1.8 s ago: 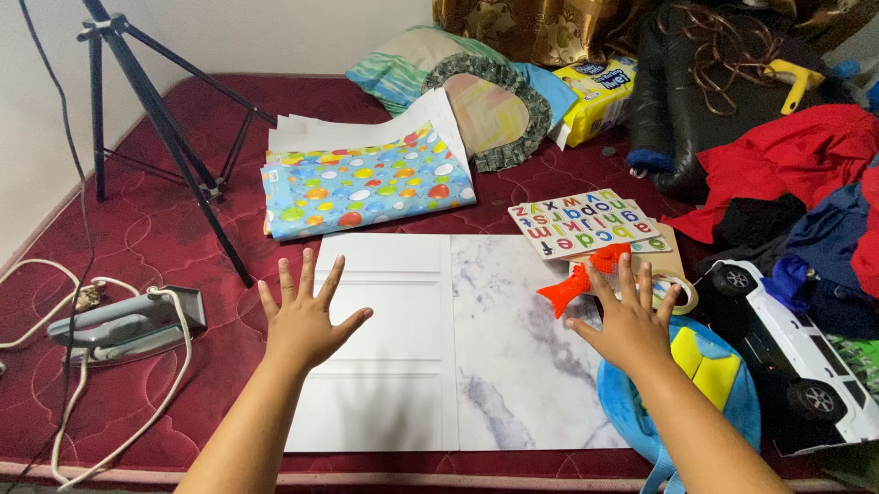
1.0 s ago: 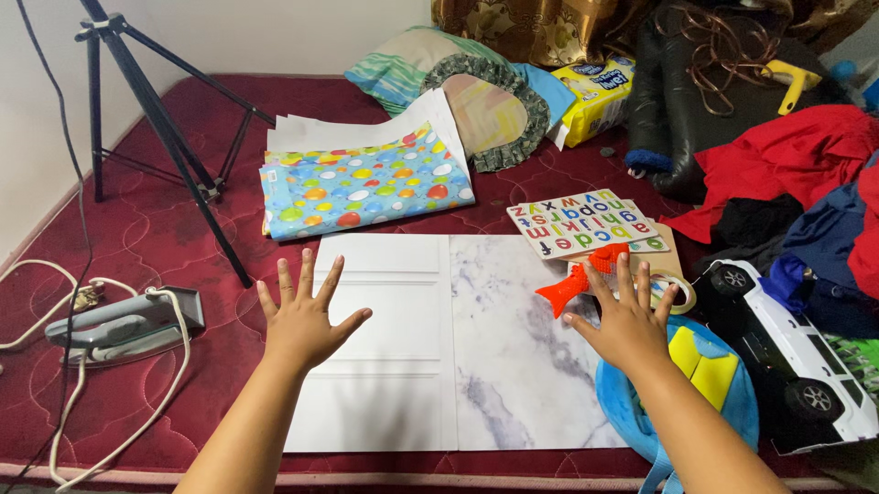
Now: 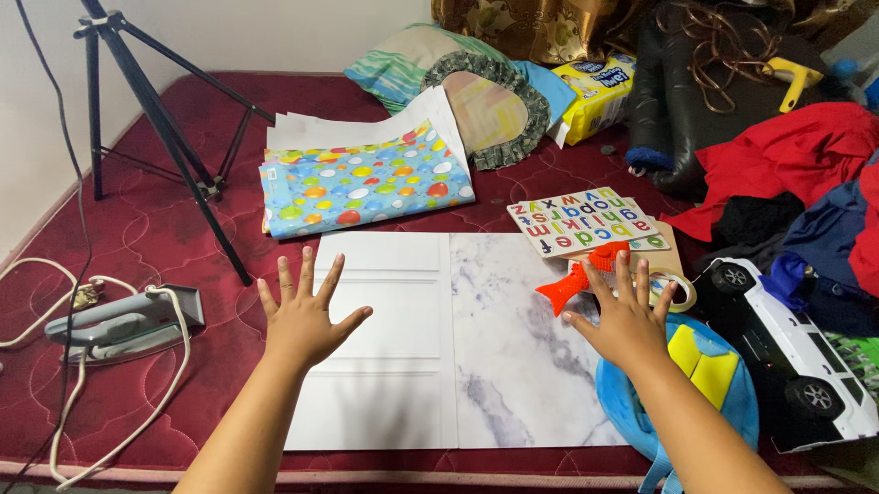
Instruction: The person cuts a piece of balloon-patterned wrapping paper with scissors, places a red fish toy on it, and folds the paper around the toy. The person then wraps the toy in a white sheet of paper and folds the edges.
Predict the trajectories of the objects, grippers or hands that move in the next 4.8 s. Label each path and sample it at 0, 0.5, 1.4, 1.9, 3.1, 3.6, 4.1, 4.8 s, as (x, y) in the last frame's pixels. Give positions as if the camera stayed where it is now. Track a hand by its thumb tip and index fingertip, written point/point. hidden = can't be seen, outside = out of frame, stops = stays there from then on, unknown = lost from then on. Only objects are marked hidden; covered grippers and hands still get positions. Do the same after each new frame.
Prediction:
balloon-patterned wrapping paper sheet: (368, 185) (368, 185) (368, 185) (364, 202) (360, 167) (387, 176) (428, 185) (490, 284)
left hand: (371, 313)/(341, 256) (377, 305)/(346, 246) (397, 279)/(361, 238) (403, 293)/(361, 248) (338, 215)/(314, 234) (339, 183)/(348, 192) (365, 183)/(415, 182) (334, 272)/(355, 295)
right hand: (565, 319)/(586, 262) (556, 311)/(576, 252) (444, 238)/(464, 190) (465, 212)/(484, 198) (449, 133)/(455, 129) (466, 135)/(476, 125) (480, 214)/(484, 186) (441, 404)/(420, 408)

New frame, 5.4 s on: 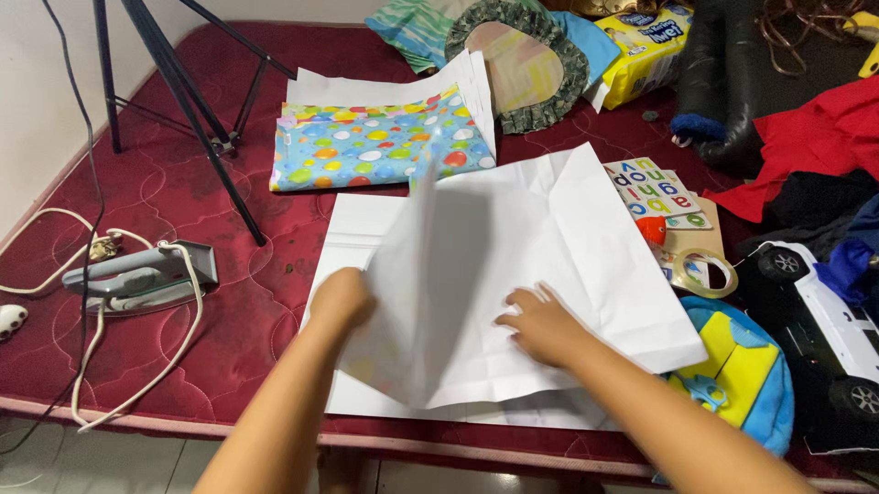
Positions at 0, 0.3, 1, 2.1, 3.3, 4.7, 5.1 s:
balloon-patterned wrapping paper sheet: (488, 281) (461, 292) (457, 287) (451, 291) stops
red fish toy: (651, 231) (651, 231) (651, 231) (651, 231) (626, 214) (415, 232) (420, 226)
left hand: (361, 303)/(359, 301) (279, 320)/(273, 316) (332, 308)/(286, 277) (515, 364)/(482, 300) (519, 380)/(482, 303) (366, 296)/(336, 273) (325, 313)/(272, 290)
right hand: (514, 343)/(496, 325) (593, 318)/(601, 279) (602, 296)/(611, 250) (647, 327)/(635, 291) (596, 262)/(642, 252) (493, 290)/(482, 247) (474, 288)/(470, 259)

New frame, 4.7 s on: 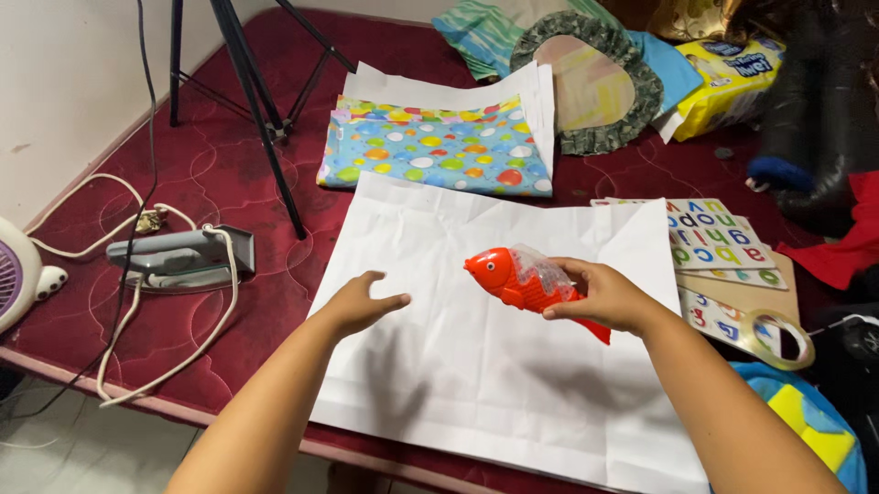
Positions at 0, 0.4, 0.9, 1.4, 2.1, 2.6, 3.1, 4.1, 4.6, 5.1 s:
balloon-patterned wrapping paper sheet: (501, 329) (501, 329) (501, 329) (502, 322) (507, 310) (532, 304) (525, 303) (529, 310) (525, 315) (499, 318)
red fish toy: (530, 285) (511, 283) (505, 294) (499, 309) (497, 309) (498, 321) hidden hidden (491, 308) (491, 308)
left hand: (409, 301)/(380, 272) (363, 310)/(314, 279) (340, 314)/(304, 303) (329, 332)/(307, 340) (332, 271)/(346, 274) (371, 225)/(390, 221) (397, 212)/(408, 215) (507, 342)/(498, 286) (358, 209)/(364, 217) (343, 285)/(320, 249)
right hand: (546, 317)/(537, 268) (521, 309)/(519, 276) (506, 313)/(520, 283) (502, 317)/(511, 283) (516, 343)/(506, 288) (499, 313)/(497, 303) (511, 312)/(503, 309) (545, 298)/(546, 289) (511, 382)/(478, 333) (532, 367)/(533, 270)

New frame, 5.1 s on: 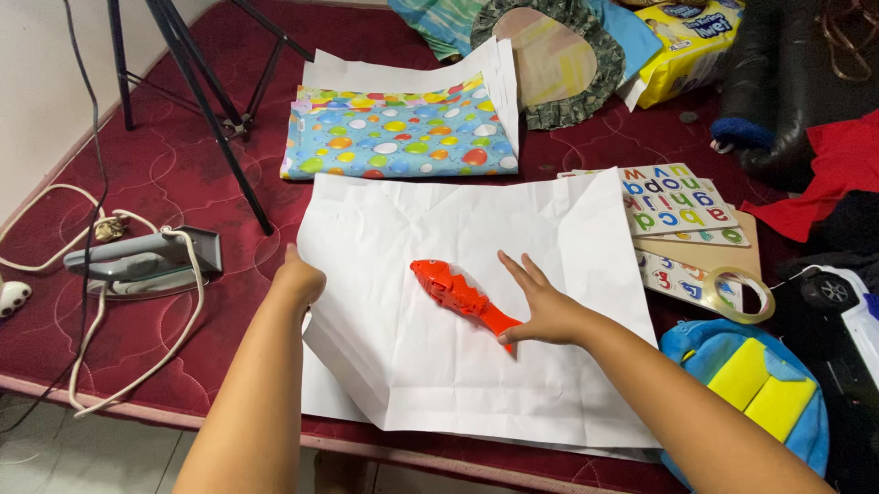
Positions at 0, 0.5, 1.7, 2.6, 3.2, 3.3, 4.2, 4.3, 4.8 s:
balloon-patterned wrapping paper sheet: (474, 302) (459, 309) (429, 297) (406, 309) (442, 306) (442, 306) (472, 294) (475, 287) (517, 265)
red fish toy: (460, 296) (475, 302) (448, 290) (448, 290) (455, 297) (456, 298) (373, 278) (362, 275) (317, 277)
blue-handled scissors: hidden hidden hidden (681, 413) (709, 318) (698, 303) (646, 260) (649, 252) (712, 204)
left hand: (313, 281)/(288, 246) (453, 298)/(456, 245) (531, 273)/(512, 283) (531, 282)/(528, 286) (466, 325)/(477, 297) (458, 324)/(476, 297) (381, 316)/(391, 295) (368, 309)/(380, 287) (336, 324)/(315, 300)
right hand: (503, 349)/(499, 252) (551, 321)/(559, 248) (568, 309)/(568, 279) (680, 415)/(695, 381) (729, 326)/(720, 299) (708, 313)/(711, 284) (659, 264)/(661, 250) (664, 257)/(666, 243) (739, 206)/(737, 196)

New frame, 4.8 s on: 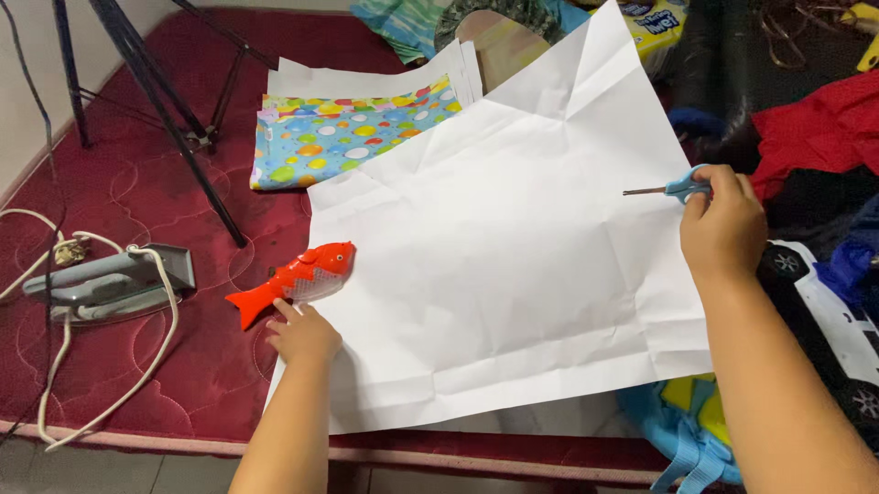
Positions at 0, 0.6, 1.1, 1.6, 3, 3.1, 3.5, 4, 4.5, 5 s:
balloon-patterned wrapping paper sheet: (501, 254) (524, 256) (525, 253) (503, 270) (468, 286) (475, 282) (527, 243) (534, 237) (546, 279) (535, 248)
red fish toy: (298, 280) (318, 277) (318, 277) (351, 272) (301, 300) stops
blue-handled scissors: (676, 188) (644, 151) (662, 190) (559, 193) (547, 282) (553, 279) (596, 230) (625, 257) (567, 252) (583, 239)
left hand: (321, 326)/(297, 303) (479, 272)/(455, 256) (511, 272)/(488, 250) (394, 279)/(382, 237) (412, 263)/(372, 298) (414, 268)/(370, 299) (445, 224)/(429, 194) (517, 222)/(513, 218) (462, 243)/(446, 222) (344, 218)/(323, 200)
right hand: (699, 189)/(697, 179) (666, 165)/(673, 137) (675, 201)/(686, 174) (590, 195)/(583, 176) (541, 301)/(544, 280) (549, 297)/(551, 276) (628, 230)/(614, 205) (664, 248)/(652, 223) (597, 240)/(587, 226) (612, 226)/(610, 213)

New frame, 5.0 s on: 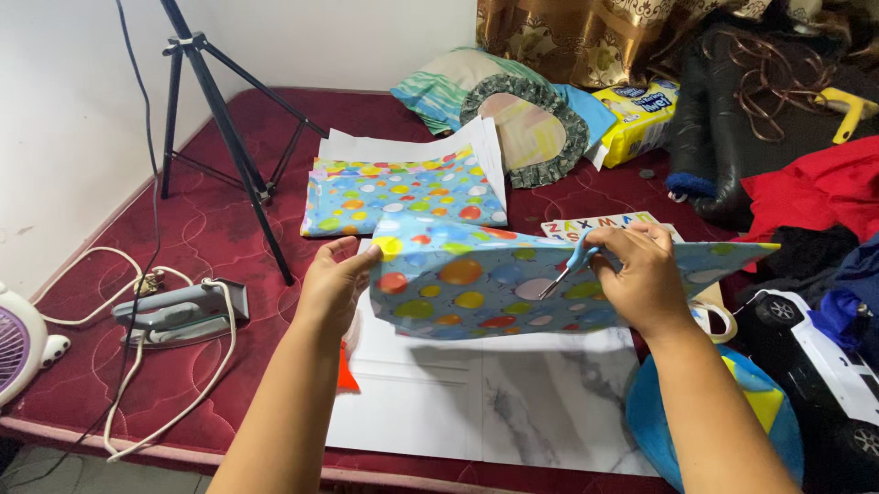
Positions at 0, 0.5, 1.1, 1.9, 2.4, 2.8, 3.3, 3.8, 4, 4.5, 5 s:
balloon-patterned wrapping paper sheet: (536, 281) (543, 286) (455, 310) (470, 289) (449, 304) (468, 185) (486, 247) stops
blue-handled scissors: (570, 266) (554, 275) (588, 267) (632, 249) (578, 240) (607, 238) (561, 269) (552, 308) (554, 298) stops
left hand: (373, 252)/(356, 239) (453, 272)/(433, 225) (424, 259)/(427, 256) (355, 230)/(347, 217) (580, 341)/(608, 381) (490, 284)/(520, 322) (489, 265)/(497, 265) (488, 265)/(493, 259) (492, 265)/(498, 259) stops
right hand: (593, 256)/(589, 244) (578, 265)/(569, 256) (612, 261)/(606, 249) (636, 263)/(636, 242) (578, 257)/(587, 234) (595, 246)/(614, 236) (553, 274)/(557, 265) (587, 301)/(527, 347) (596, 293)/(528, 335) stops

